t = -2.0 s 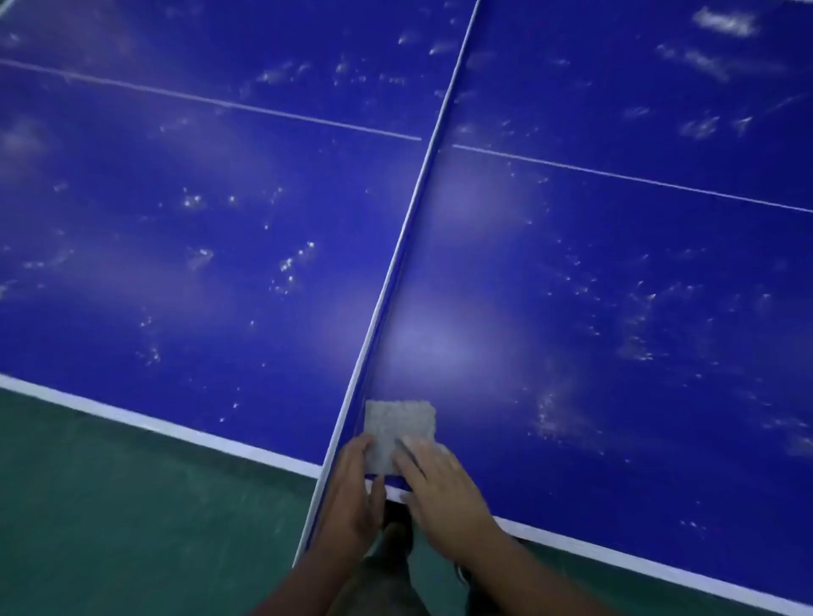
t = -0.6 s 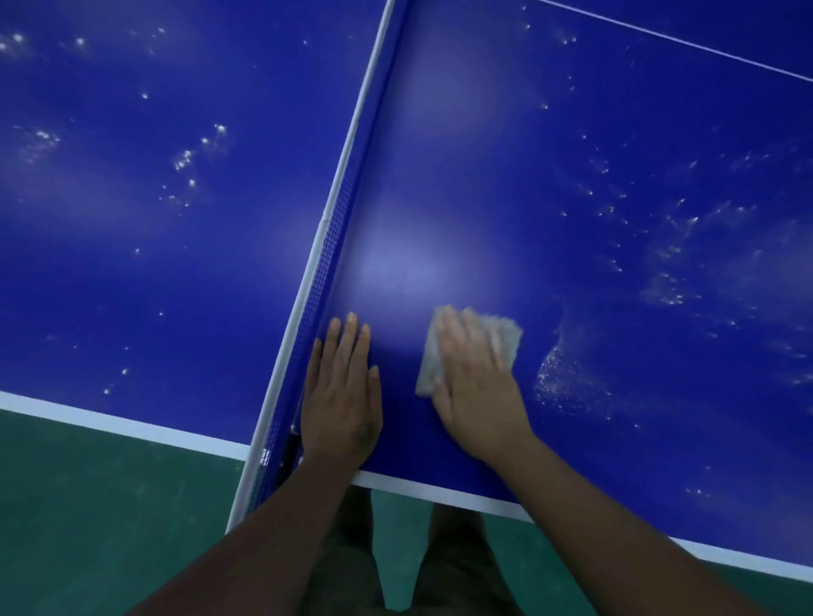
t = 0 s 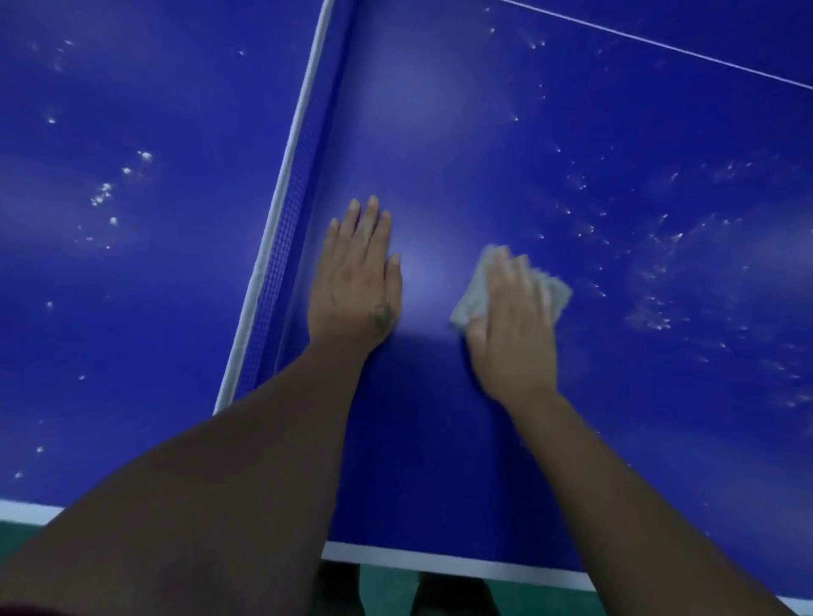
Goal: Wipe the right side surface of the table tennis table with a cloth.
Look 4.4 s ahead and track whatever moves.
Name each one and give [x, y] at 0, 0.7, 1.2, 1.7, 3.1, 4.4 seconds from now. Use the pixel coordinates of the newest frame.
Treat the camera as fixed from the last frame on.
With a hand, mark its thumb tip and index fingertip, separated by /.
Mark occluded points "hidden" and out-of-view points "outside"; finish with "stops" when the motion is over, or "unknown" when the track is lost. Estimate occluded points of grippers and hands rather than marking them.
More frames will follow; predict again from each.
folded light grey cloth: [511, 301] [491, 218] [479, 134] [483, 93] [519, 75] [522, 222]
left hand: [387, 249]/[373, 209] [392, 207]/[376, 164] [403, 159]/[382, 111] [400, 161]/[381, 115] [405, 158]/[381, 116] [411, 158]/[386, 112]
right hand: [487, 312]/[504, 259] [472, 234]/[474, 178] [452, 142]/[461, 92] [455, 102]/[464, 53] [487, 81]/[495, 38] [496, 224]/[500, 180]

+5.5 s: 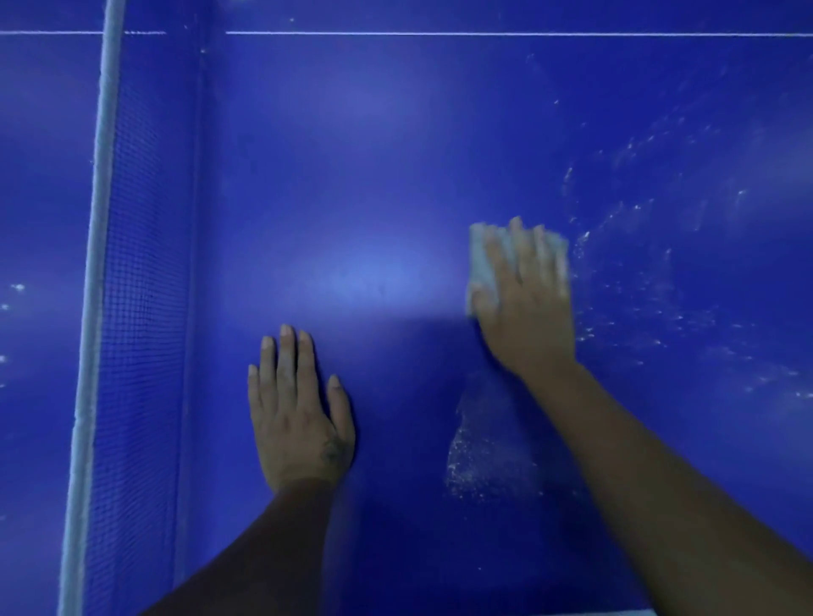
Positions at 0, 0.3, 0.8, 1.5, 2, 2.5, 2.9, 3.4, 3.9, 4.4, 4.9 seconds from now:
folded light grey cloth: [518, 273] [404, 358] [413, 378] [494, 391] [506, 414] [522, 429] [461, 522] [508, 562] [574, 586] [607, 600] [623, 574]
left hand: [323, 377]/[292, 337] [317, 378]/[288, 338] [317, 378]/[288, 337] [318, 379]/[292, 337] [316, 378]/[290, 338] [317, 379]/[291, 337] [319, 380]/[291, 338] [462, 380]/[440, 328] [486, 390]/[462, 338] stops
right hand: [485, 279]/[498, 229] [376, 374]/[371, 321] [387, 392]/[381, 341] [468, 394]/[470, 349] [475, 412]/[488, 365] [496, 428]/[502, 377] [435, 529]/[428, 484] [476, 561]/[481, 513] [537, 569]/[564, 524] [566, 588]/[595, 542] [598, 569]/[637, 529]

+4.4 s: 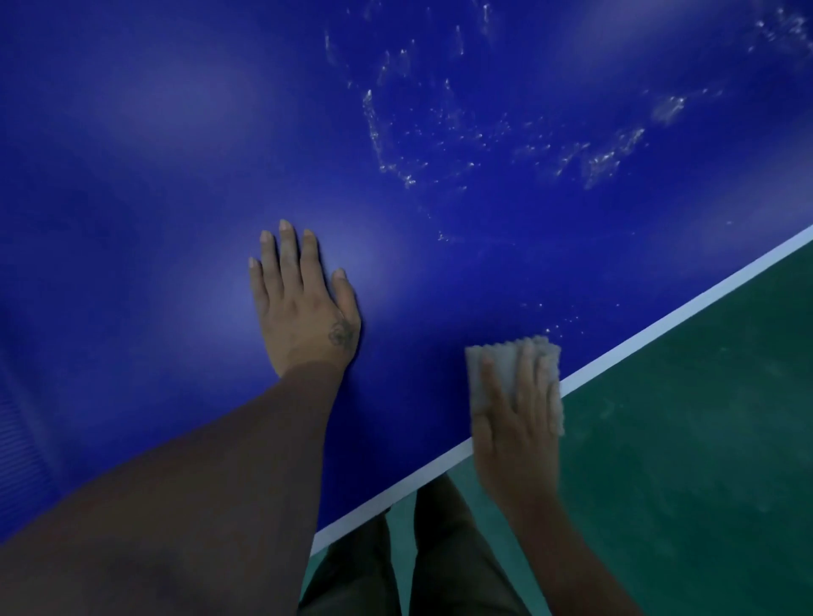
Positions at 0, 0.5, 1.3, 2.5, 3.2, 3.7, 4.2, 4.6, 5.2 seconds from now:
folded light grey cloth: [513, 390] [516, 363] [464, 270] [439, 247] [419, 218] [401, 170] [420, 75] [405, 42] [366, 13]
left hand: [330, 267]/[293, 231] [329, 267]/[292, 230] [326, 268]/[293, 230] [303, 202]/[258, 180] [300, 205]/[258, 181] stops
right hand: [482, 400]/[488, 352] [497, 370]/[513, 323] [447, 274]/[460, 228] [429, 269]/[403, 220] [403, 246]/[386, 192] [386, 193]/[365, 139] [397, 74]/[409, 29] [378, 40]/[390, 6] [341, 13]/outside

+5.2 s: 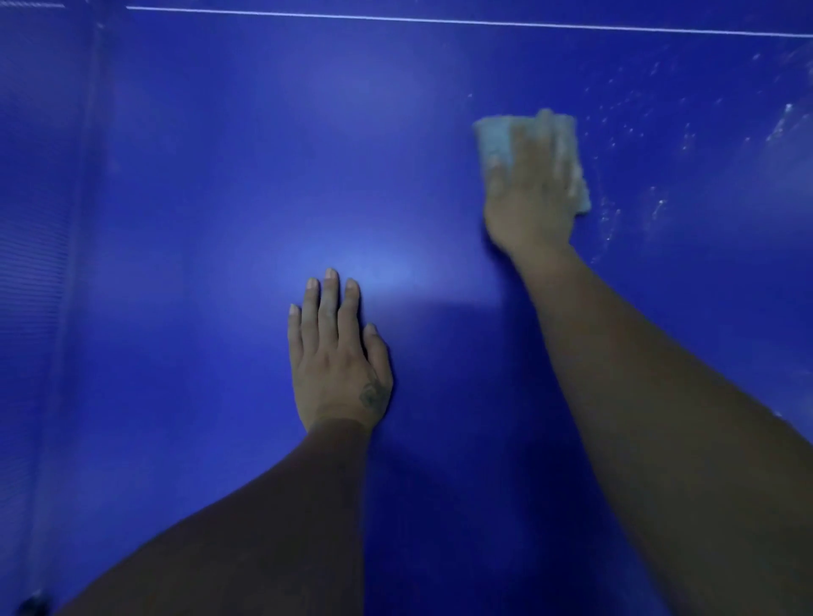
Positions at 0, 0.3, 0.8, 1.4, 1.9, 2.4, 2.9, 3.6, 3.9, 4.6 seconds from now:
folded light grey cloth: [531, 166] [582, 155] [527, 114] [572, 65] [619, 145] [532, 214] [657, 236] [596, 344] [570, 394] [662, 384]
left hand: [363, 325]/[339, 283] [380, 226]/[345, 185] [383, 224]/[350, 180] [385, 224]/[352, 180] [385, 223]/[350, 181] [386, 223]/[354, 181] [387, 226]/[355, 182] [393, 253]/[380, 221] [474, 387]/[457, 336] [472, 387]/[458, 334]
right hand: [504, 159]/[530, 119] [550, 151]/[589, 103] [497, 108]/[529, 54] [543, 58]/[552, 8] [591, 132]/[620, 87] [501, 229]/[499, 180] [626, 236]/[641, 188] [561, 351]/[553, 305] [534, 404]/[534, 352] [635, 383]/[653, 337]

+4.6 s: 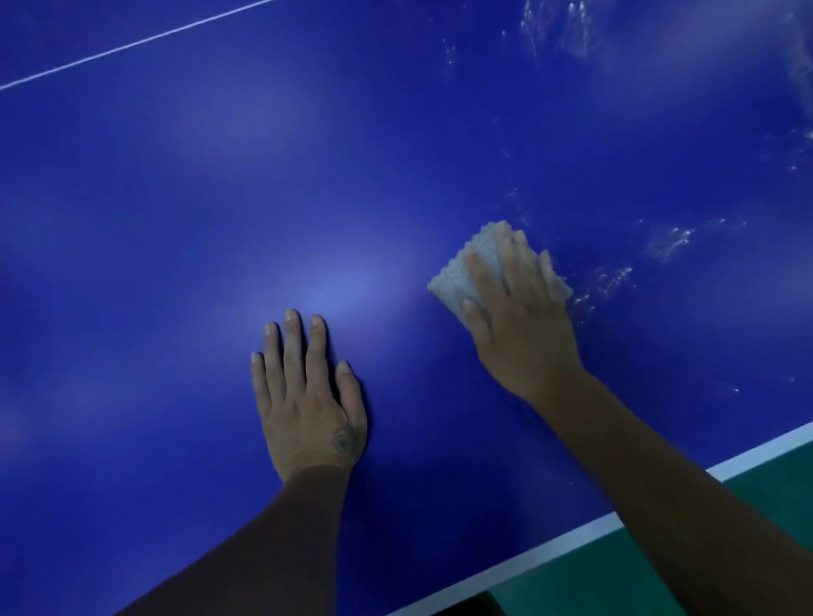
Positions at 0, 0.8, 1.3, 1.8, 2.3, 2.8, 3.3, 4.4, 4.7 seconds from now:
folded light grey cloth: [500, 285] [503, 436] [498, 484] [551, 447] [621, 407] [703, 391] [591, 343] [572, 284] [564, 311]
left hand: [333, 362]/[301, 320] [334, 362]/[303, 320] [336, 366]/[303, 323] [333, 368]/[300, 324] [336, 367]/[301, 323] [489, 322]/[439, 280] [476, 321]/[441, 280] [471, 325]/[440, 283] [468, 324]/[441, 283]
right hand: [476, 294]/[480, 246] [478, 466]/[480, 392] [463, 489]/[496, 435] [522, 444]/[560, 400] [588, 395]/[636, 358] [670, 376]/[715, 343] [555, 359]/[561, 305] [551, 295]/[550, 247] [551, 334]/[545, 284]

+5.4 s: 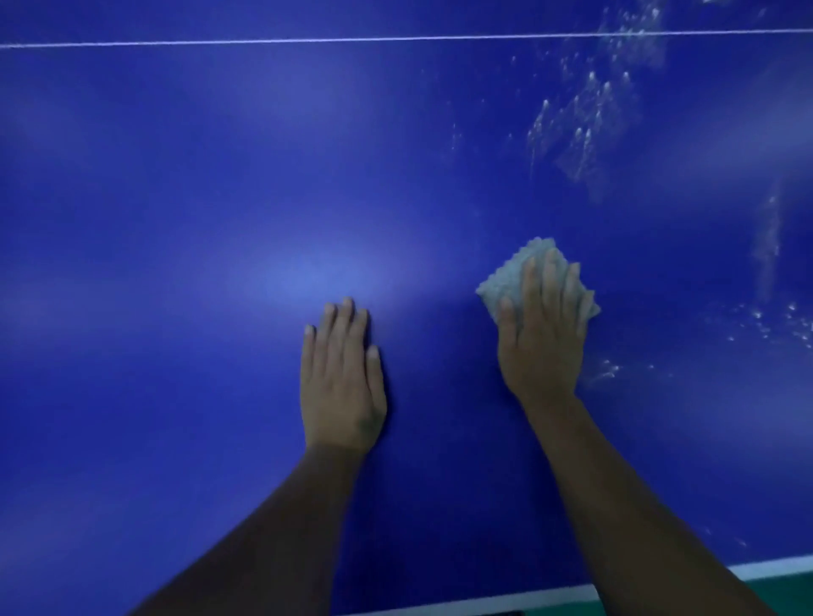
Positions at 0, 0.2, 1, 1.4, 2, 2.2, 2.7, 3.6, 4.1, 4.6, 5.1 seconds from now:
folded light grey cloth: [539, 296] [488, 333] [470, 229] [490, 392] [476, 245] [460, 225] [501, 163] [435, 94] [589, 86] [488, 130] [569, 164]
left hand: [364, 346]/[351, 312] [335, 257]/[306, 226] stops
right hand: [512, 300]/[540, 260] [465, 345]/[478, 296] [448, 238]/[459, 194] [467, 400]/[482, 350] [451, 248]/[466, 206] [440, 226]/[451, 184] [475, 163]/[498, 131] [413, 107]/[423, 56] [563, 83]/[605, 53] [466, 141]/[498, 92] [543, 164]/[585, 128]

